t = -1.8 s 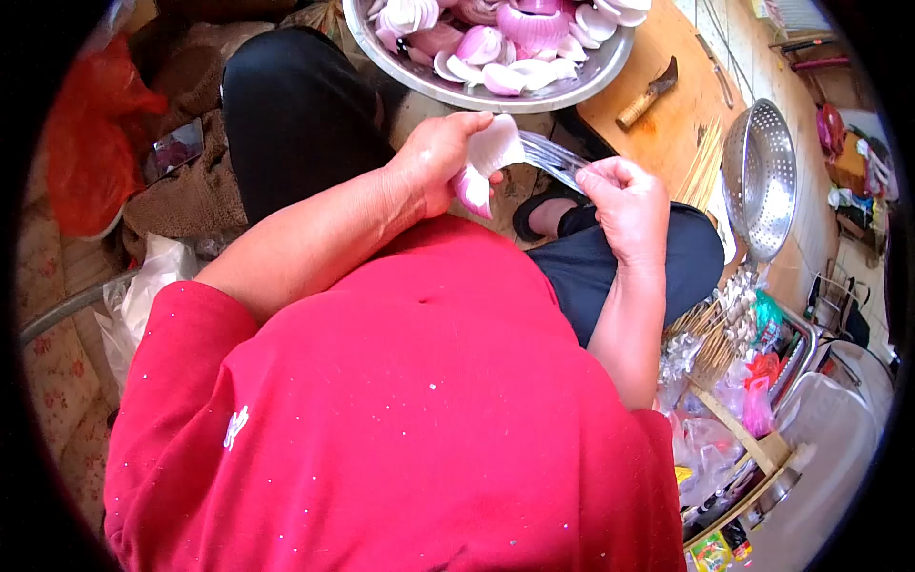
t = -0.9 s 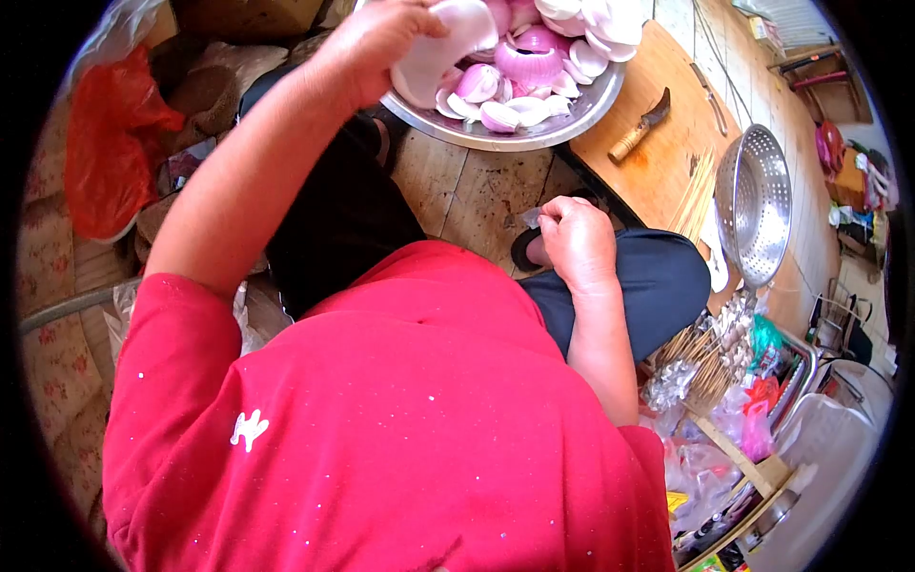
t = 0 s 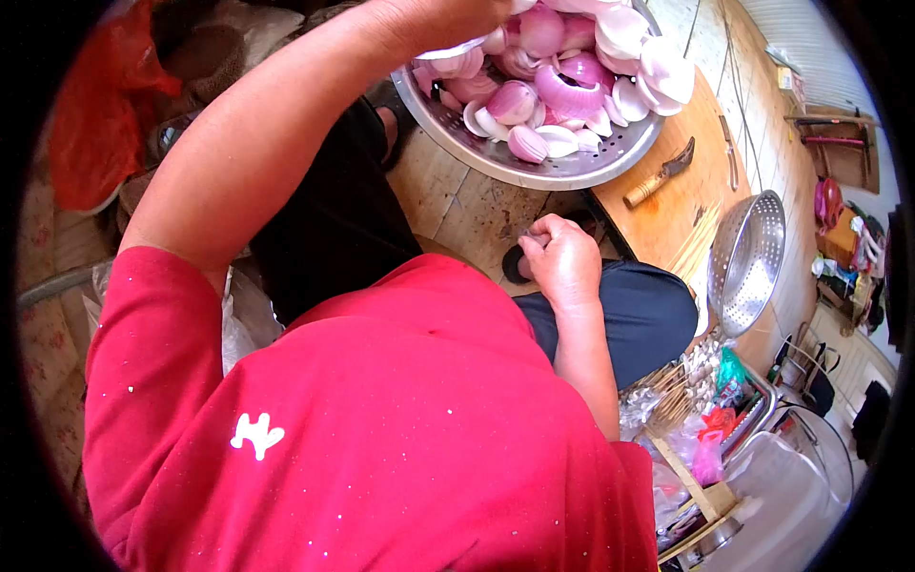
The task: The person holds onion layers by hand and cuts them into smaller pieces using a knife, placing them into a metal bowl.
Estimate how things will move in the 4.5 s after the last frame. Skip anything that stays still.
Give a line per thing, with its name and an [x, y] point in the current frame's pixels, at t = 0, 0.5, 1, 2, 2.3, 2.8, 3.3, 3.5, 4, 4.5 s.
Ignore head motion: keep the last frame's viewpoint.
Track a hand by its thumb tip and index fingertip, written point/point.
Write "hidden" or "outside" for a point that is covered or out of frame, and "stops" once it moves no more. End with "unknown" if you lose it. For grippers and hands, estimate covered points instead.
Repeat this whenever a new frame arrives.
curved knife with wooden handle: [661, 174] [661, 174] [661, 174] [665, 175] [664, 169] [608, 238] [536, 249] [541, 253] [544, 263] [559, 272]
long curved onion layer: [450, 50] [430, 32] stops
thin translucent onion membrane: [535, 240] [516, 238] [524, 236] [628, 187] [628, 192] hidden hidden hidden hidden hidden
small purple onion wedge: [528, 143] [528, 143] [541, 142] [581, 139] [566, 157] [549, 187] [545, 231] [543, 235] [543, 237] [545, 214]
left hand: outside [493, 115]/[502, 118] [524, 152]/[538, 139] [585, 106]/[606, 147] [563, 126]/[577, 146] [560, 194]/[558, 170] [554, 249]/[556, 216] [549, 254]/[558, 218] [539, 242]/[547, 221] [541, 218]/[552, 190]
right hand: [528, 242]/[538, 230] [538, 238]/[529, 220] [521, 243]/[531, 221] [657, 175]/[672, 187] [647, 178]/[664, 189] [589, 278]/[584, 268] [537, 305]/[522, 291] [544, 298]/[519, 293] [552, 299]/[524, 311] [561, 303]/[533, 314]

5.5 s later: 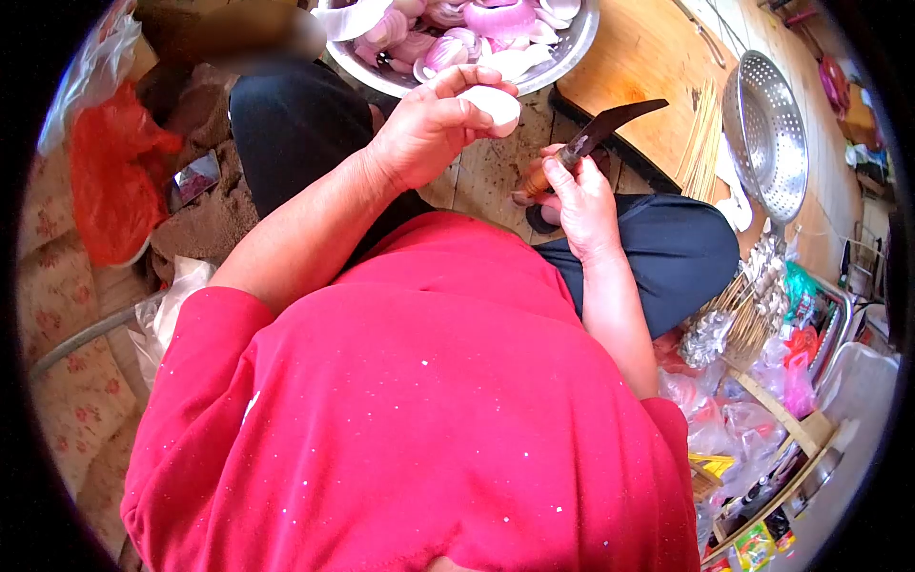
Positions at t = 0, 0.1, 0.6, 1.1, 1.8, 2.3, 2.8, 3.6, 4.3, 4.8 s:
curved knife with wooden handle: [583, 143] [590, 144] [595, 134] [572, 130] [539, 128] [534, 127] [557, 124] [596, 86] [553, 94] [493, 130]
small purple onion wedge: [490, 110] [486, 112] [488, 115] [503, 137] [502, 154] [499, 154] [514, 150] [550, 94] [503, 125] [468, 61]
left hand: [486, 128]/[502, 76] [490, 131]/[502, 78] [488, 135]/[502, 96] [502, 152]/[503, 113] [504, 125]/[522, 126] [491, 142]/[515, 129] [486, 151]/[526, 126] [478, 59]/[483, 58] [495, 119]/[501, 106] [464, 54]/[462, 44]
right hand: [548, 159]/[544, 156] [559, 159]/[552, 154] [565, 141]/[556, 129] [541, 150]/[538, 134] [501, 169]/[518, 147] [506, 164]/[514, 149] [532, 142]/[531, 136] [559, 103]/[563, 100] [523, 130]/[526, 120] [492, 172]/[485, 162]

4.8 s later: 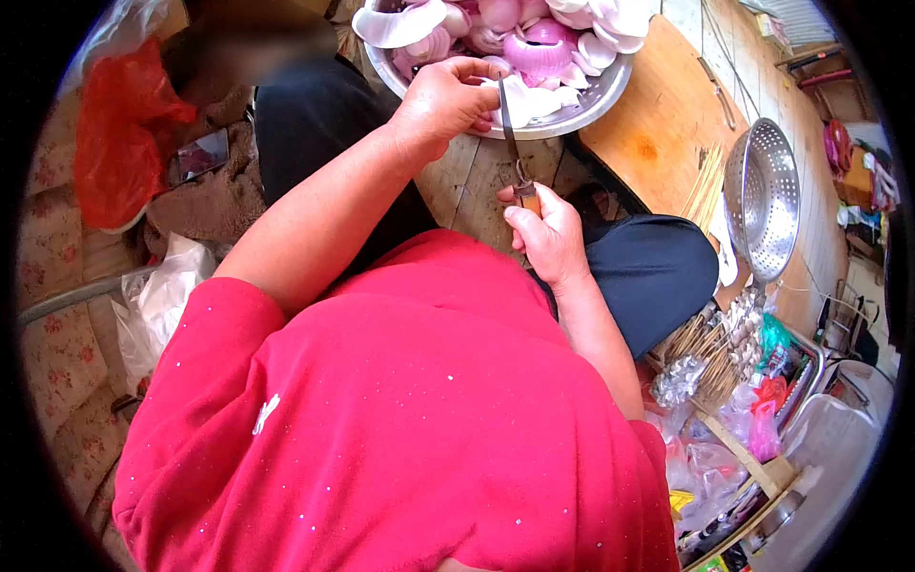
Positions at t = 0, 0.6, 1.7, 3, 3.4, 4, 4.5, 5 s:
curved knife with wooden handle: [519, 169] [523, 162] [521, 136] [578, 146] [552, 148] [538, 149] [533, 151] [539, 126]
small purple onion wedge: [508, 97] [519, 91] [493, 75] hidden hidden hidden hidden hidden
pale onion layer: hidden hidden hidden [557, 69] [557, 82] [535, 88] [527, 86] [505, 73]
left hand: [507, 91]/[503, 79] [509, 83]/[504, 74] [483, 65]/[484, 53] [538, 52]/[536, 18] [528, 72]/[517, 61] [516, 86]/[514, 81] [506, 82]/[505, 77] [491, 73]/[490, 58]
right hand: [512, 210]/[505, 198] [511, 201]/[498, 196] [506, 159]/[502, 165] [551, 163]/[546, 164] [535, 168]/[533, 170] [520, 174]/[523, 172] [516, 173]/[513, 177] [519, 143]/[516, 153]

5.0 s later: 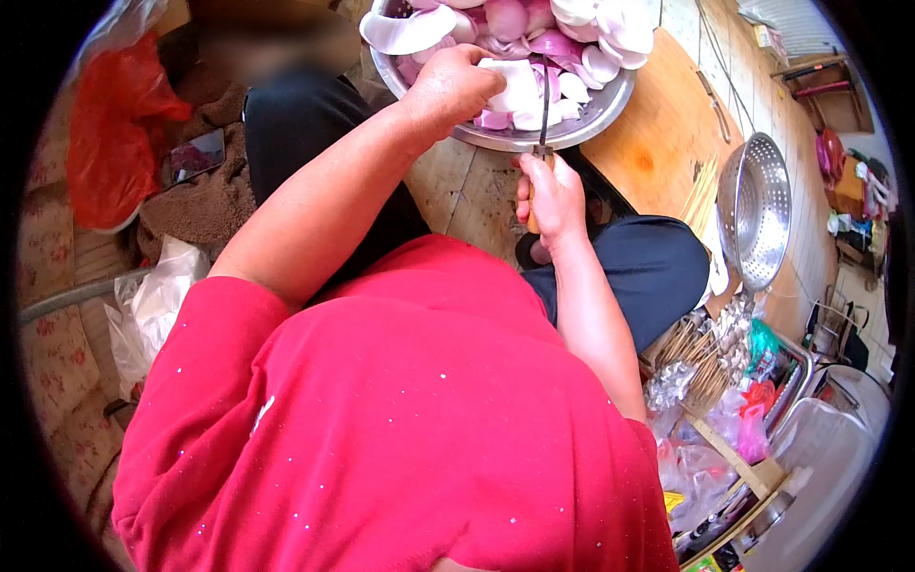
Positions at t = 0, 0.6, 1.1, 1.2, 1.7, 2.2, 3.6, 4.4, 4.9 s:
curved knife with wooden handle: [543, 140] [527, 155] [528, 149] [526, 141] [531, 149] [529, 149] [534, 146] [518, 144] [529, 140]
long curved onion layer: [406, 31] [406, 31] [406, 31] [406, 31] [406, 31] [406, 31] [422, 33] [495, 84] [491, 94]
left hand: [499, 85]/[497, 69] [508, 83]/[501, 73] [511, 90]/[511, 81] [513, 92]/[512, 81] [509, 84]/[504, 70] [513, 84]/[509, 73] [382, 23]/[382, 25] [456, 75]/[480, 65] [469, 79]/[491, 74]
right hand: [524, 157]/[519, 165] [511, 178]/[506, 182] [512, 163]/[503, 175] [514, 152]/[503, 166] [511, 174]/[507, 177] [510, 171]/[507, 177] [514, 169]/[512, 167] [501, 177]/[510, 172] [517, 155]/[508, 172]

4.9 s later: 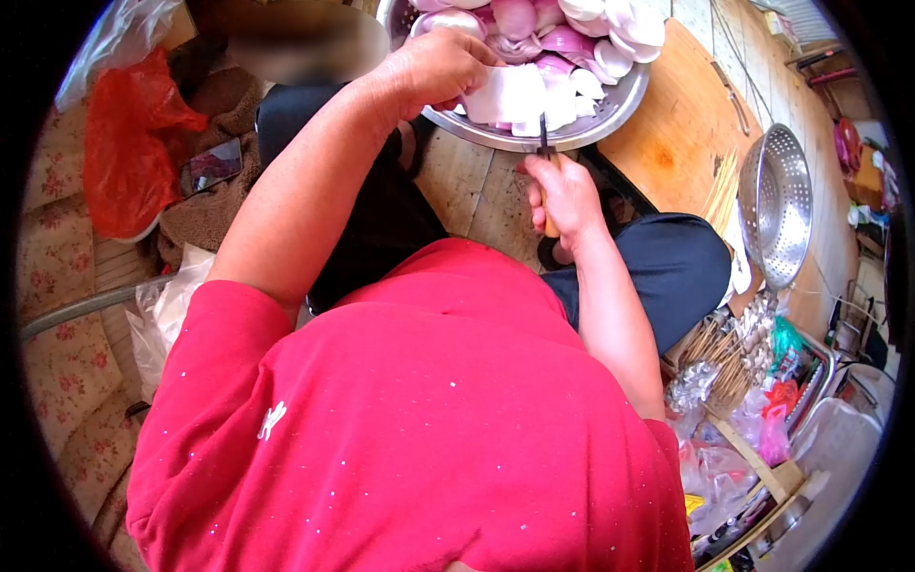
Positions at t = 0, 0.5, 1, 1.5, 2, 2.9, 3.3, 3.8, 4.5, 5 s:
long curved onion layer: [503, 94] [505, 73] [513, 73] [514, 83] [506, 66] [513, 87] hidden hidden hidden hidden
broad pale pink onion layer: hidden hidden hidden hidden hidden hidden hidden outside [532, 54] [534, 71]
left hand: [478, 81]/[501, 74] [485, 65]/[492, 56] [493, 64]/[499, 58] [497, 68]/[504, 65] [494, 59]/[495, 52] [517, 83]/[513, 70] [466, 2]/outside outside [489, 36]/[504, 30] [493, 49]/[501, 52]
right hand: [532, 155]/[524, 174] [514, 173]/[514, 178] [513, 171]/[512, 177] [514, 163]/[508, 175] [517, 162]/[510, 169] [518, 153]/[507, 167] [532, 160]/[522, 170] [517, 165]/[518, 173] [528, 170]/[532, 168] [531, 168]/[536, 170]

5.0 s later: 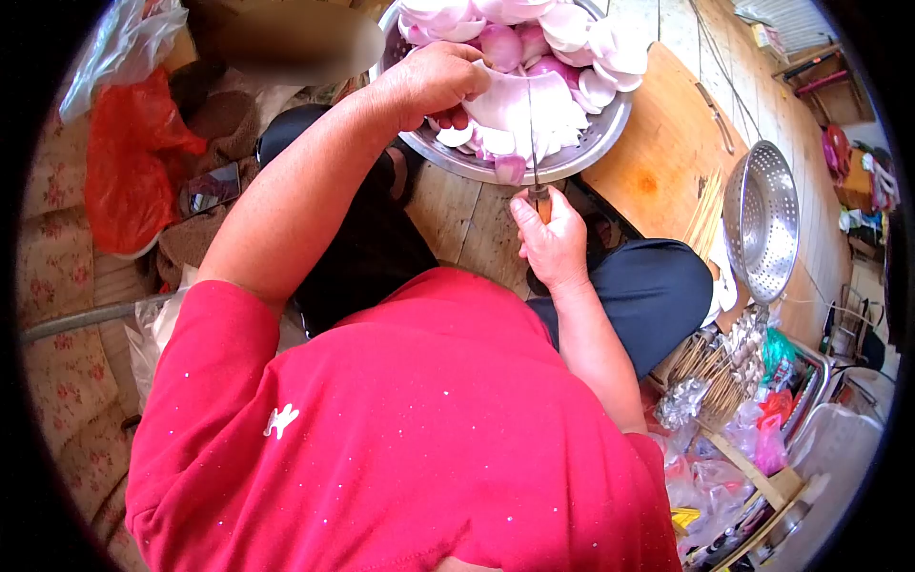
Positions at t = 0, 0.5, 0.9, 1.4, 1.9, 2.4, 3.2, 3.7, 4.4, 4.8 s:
curved knife with wooden handle: [535, 160] [535, 167] [535, 148] [548, 140] [543, 146] [542, 161] [533, 154] [532, 157] [545, 136] [535, 146]
broad pale pink onion layer: [518, 109] [514, 119] [499, 141] [504, 139] [505, 125] [486, 84] [520, 94] [523, 103] [519, 112] [523, 80]
left hand: [478, 88]/[486, 90] [480, 99]/[495, 97] [476, 127]/[484, 130] [487, 118]/[508, 118] [492, 104]/[505, 95] [465, 67]/[481, 62] [497, 90]/[505, 67] [500, 90]/[510, 77] [512, 101]/[515, 89] [509, 73]/[503, 65]
right hand: [515, 201]/[520, 202] [514, 195]/[516, 193] [513, 156]/[515, 170] [521, 165]/[520, 169] [516, 177]/[520, 175] [517, 183]/[522, 183] [506, 194]/[509, 191] [504, 191]/[508, 192] [513, 150]/[516, 159] [503, 184]/[507, 181]

